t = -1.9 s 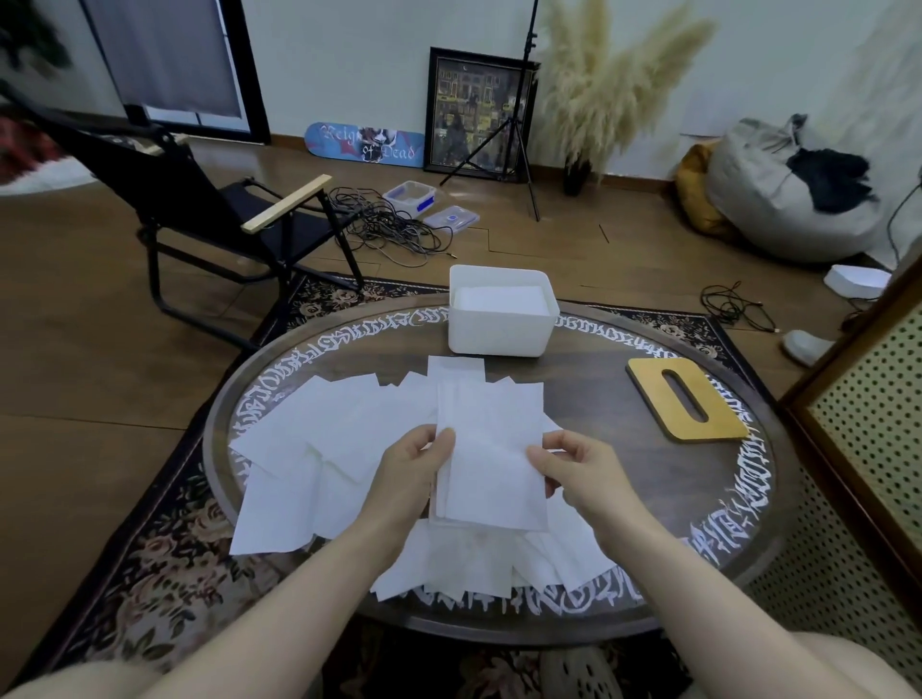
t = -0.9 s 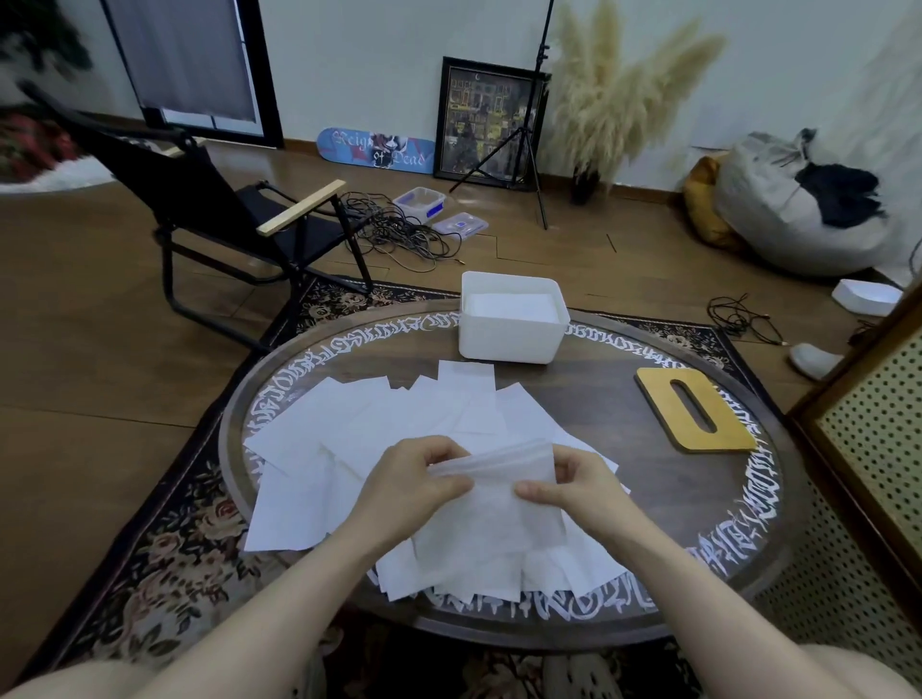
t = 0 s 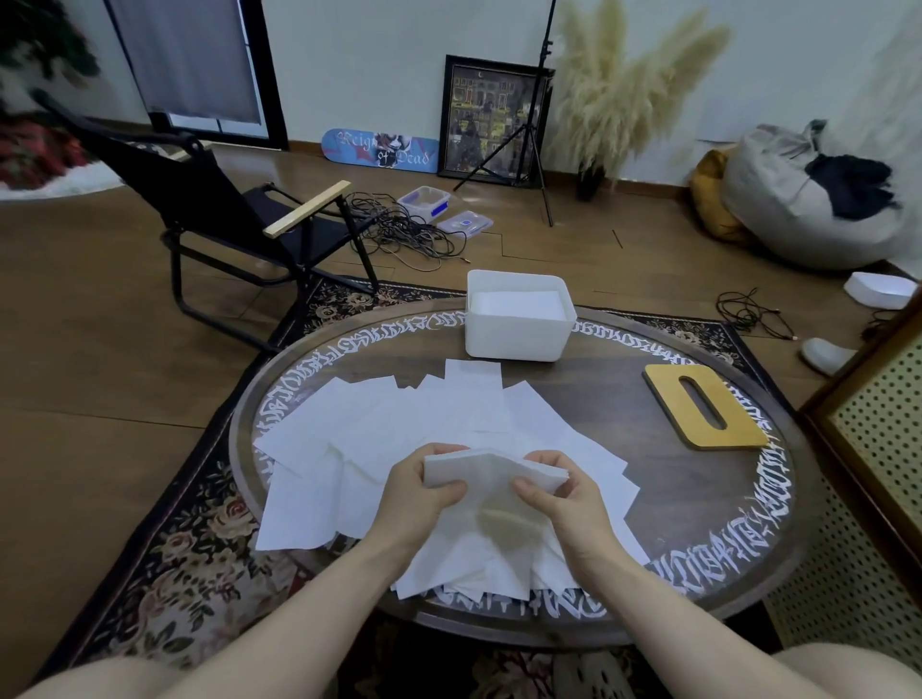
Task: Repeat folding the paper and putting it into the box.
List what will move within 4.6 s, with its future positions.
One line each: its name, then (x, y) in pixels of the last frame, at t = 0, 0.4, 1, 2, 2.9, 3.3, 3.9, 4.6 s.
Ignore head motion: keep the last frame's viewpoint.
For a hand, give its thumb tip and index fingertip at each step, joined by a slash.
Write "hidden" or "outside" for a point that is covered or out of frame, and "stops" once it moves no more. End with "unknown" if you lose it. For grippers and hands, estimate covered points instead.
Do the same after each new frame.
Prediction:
stack of white paper tissues: (494, 483) (494, 480) (493, 497) (508, 365) (516, 291) (522, 296) (523, 301) (520, 305)
left hand: (460, 490)/(469, 461) (457, 486)/(467, 463) (443, 504)/(459, 486) (457, 367)/(460, 362) (474, 289)/(474, 282) (478, 288)/(481, 280) (488, 290)/(487, 284) (465, 373)/(469, 349)
right hand: (511, 486)/(524, 473) (512, 488)/(525, 471) (520, 506)/(521, 483) (554, 378)/(552, 377) (553, 296)/(556, 295) (563, 294)/(562, 288) (562, 303)/(556, 294) (542, 379)/(540, 344)

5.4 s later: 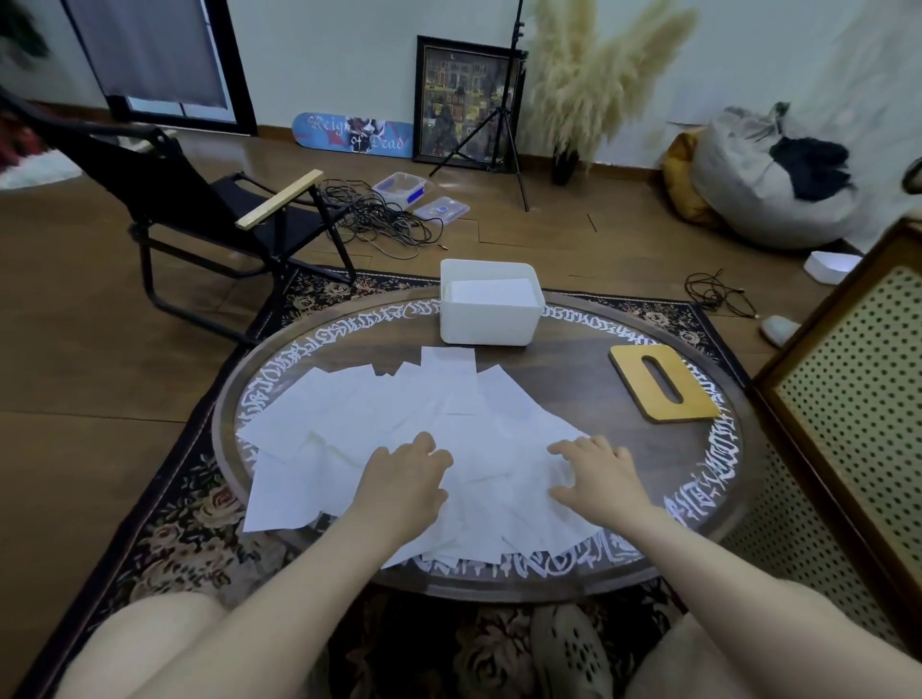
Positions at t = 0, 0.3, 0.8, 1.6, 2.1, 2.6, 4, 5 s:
white paper tissues: (545, 473) (545, 473) (552, 489) (486, 475) (442, 455) (432, 460) (455, 459) (472, 462)
white tissue sheet: hidden hidden hidden hidden (533, 455) (546, 468) (529, 447) (480, 465)
left hand: (446, 476)/(451, 446) (459, 495)/(461, 474) (472, 487)/(471, 465) (472, 465)/(474, 456) (423, 453)/(433, 442) (410, 462)/(422, 447) (434, 453)/(450, 447) (439, 458)/(468, 443)
right hand: (547, 476)/(547, 436) (539, 496)/(569, 454) (546, 477)/(568, 473) (492, 470)/(492, 452) (547, 454)/(547, 441) (561, 479)/(593, 445) (548, 430)/(535, 435) (499, 456)/(502, 445)

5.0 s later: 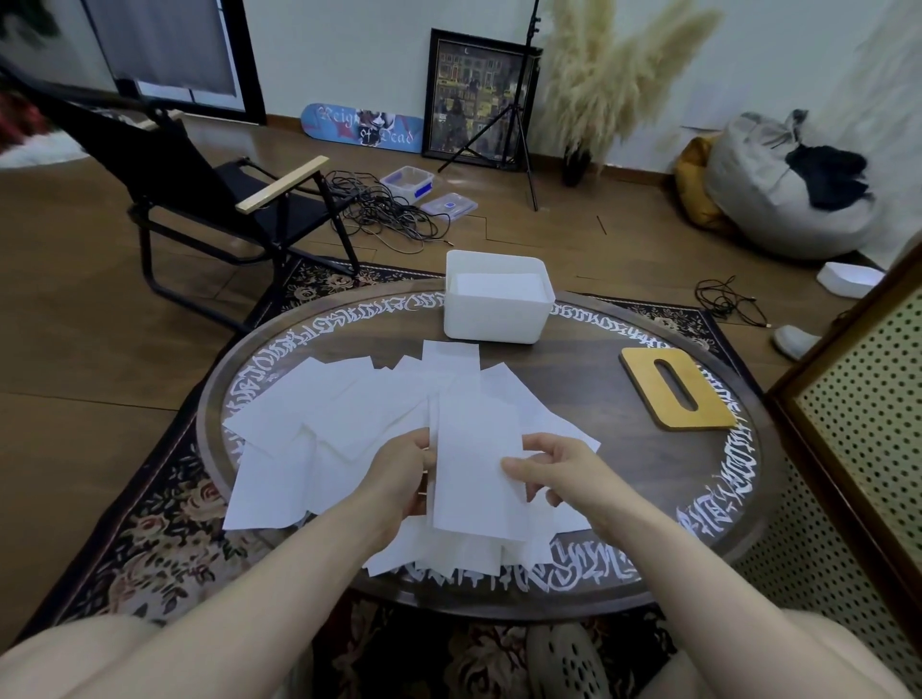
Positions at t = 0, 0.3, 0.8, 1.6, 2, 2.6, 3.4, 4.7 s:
white paper tissues: (473, 464) (478, 464) (449, 453) (434, 453) (437, 454) (449, 455) (455, 458) (483, 457)
white tissue sheet: hidden hidden (545, 464) (548, 472) (548, 473) (579, 505) (575, 451) (493, 457)
left hand: (436, 458)/(469, 443) (456, 429)/(467, 438) (428, 455)/(435, 435) (412, 453)/(421, 439) (413, 453)/(423, 440) (429, 455)/(436, 440) (435, 452)/(446, 442) (464, 451)/(468, 432)
right hand: (501, 459)/(505, 447) (503, 463)/(506, 459) (554, 460)/(556, 448) (569, 481)/(591, 462) (563, 476)/(574, 475) (626, 476)/(622, 489) (579, 438)/(568, 443) (508, 443)/(504, 429)

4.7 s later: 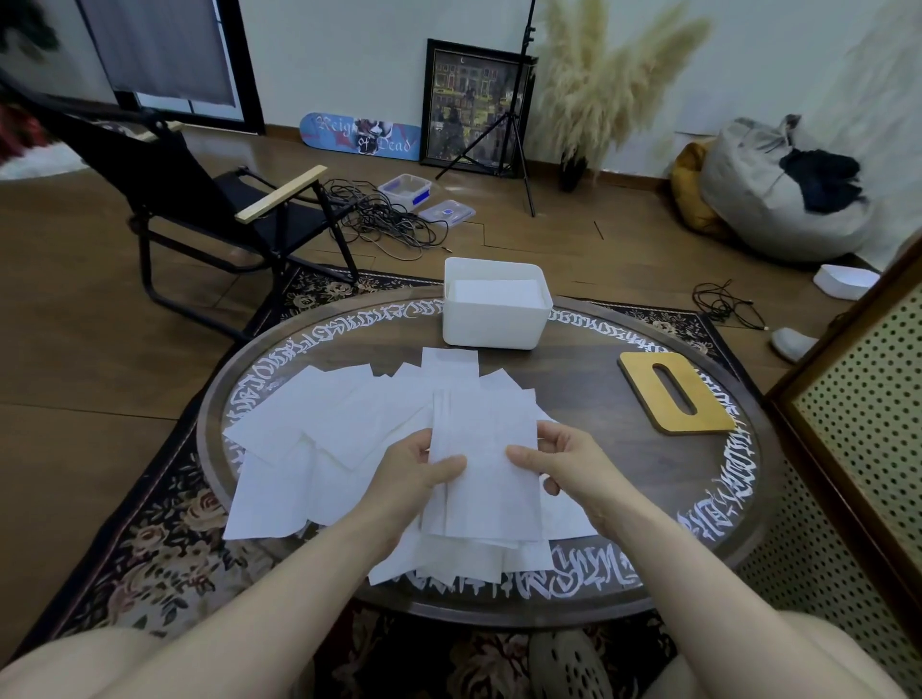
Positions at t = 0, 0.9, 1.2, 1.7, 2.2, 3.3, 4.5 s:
white paper tissues: (483, 464) (498, 460) (479, 446) (474, 466) (491, 460) (465, 491) (470, 469)
left hand: (463, 458)/(467, 439) (456, 456)/(455, 434) (440, 450)/(440, 426) (438, 470)/(443, 446) (438, 444)/(433, 427) (421, 428)/(417, 431) (441, 465)/(443, 424)
right hand: (508, 450)/(503, 435) (528, 451)/(527, 436) (504, 457)/(513, 446) (497, 471)/(504, 462) (521, 451)/(526, 435) (496, 467)/(499, 461) (484, 482)/(495, 466)

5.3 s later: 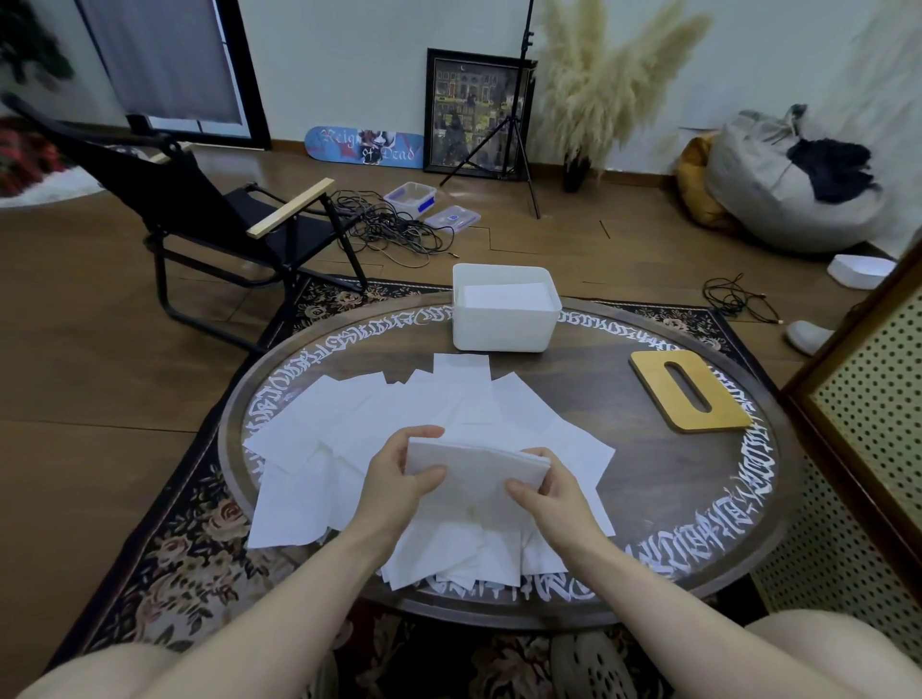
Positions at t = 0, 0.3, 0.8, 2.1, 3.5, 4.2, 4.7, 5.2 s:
white paper tissues: (475, 473) (474, 475) (473, 472) (472, 479) (505, 304) (510, 293) stops
left hand: (441, 474)/(445, 435) (443, 481)/(448, 445) (446, 461)/(442, 429) (428, 474)/(429, 454) (452, 315)/(461, 309) (463, 280)/(466, 273) (461, 285)/(463, 287) (473, 306)/(473, 286)
right hand: (507, 483)/(510, 466) (503, 489)/(505, 469) (508, 488)/(508, 467) (505, 492)/(496, 476) (542, 309)/(549, 306) (552, 291)/(549, 284) (553, 291)/(549, 274) (548, 301)/(542, 284)

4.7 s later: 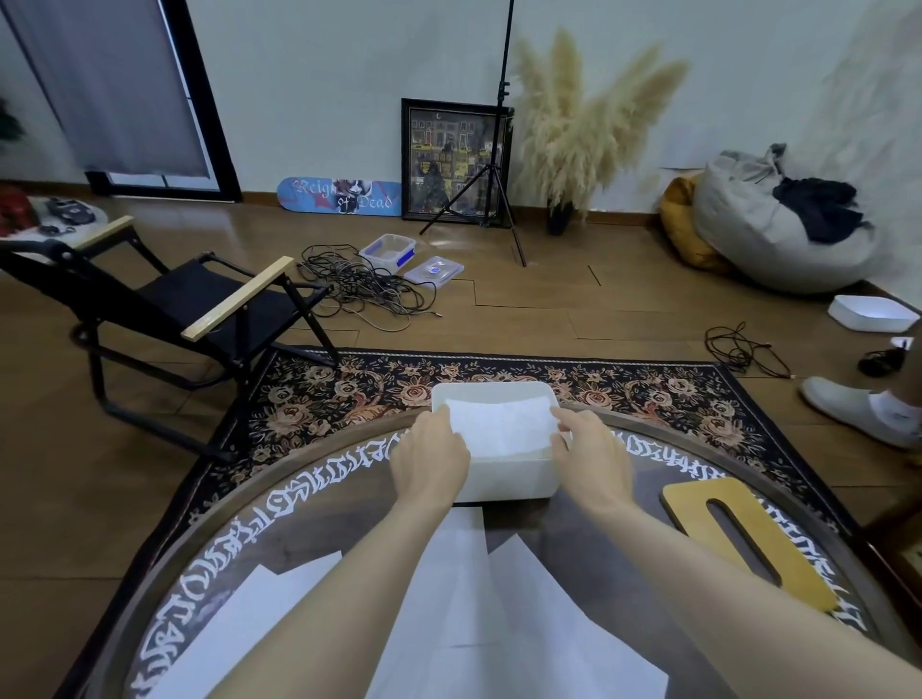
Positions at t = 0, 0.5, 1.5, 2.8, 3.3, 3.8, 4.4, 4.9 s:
white tissue sheet: hidden hidden outside (300, 698) outside outside outside outside
left hand: (442, 431)/(445, 435) (459, 469)/(458, 432) outside/(389, 688) outside outside/(247, 687) outside outside outside
right hand: (563, 431)/(555, 402) (560, 454)/(549, 423) outside/(512, 654) outside (355, 682)/outside outside outside outside

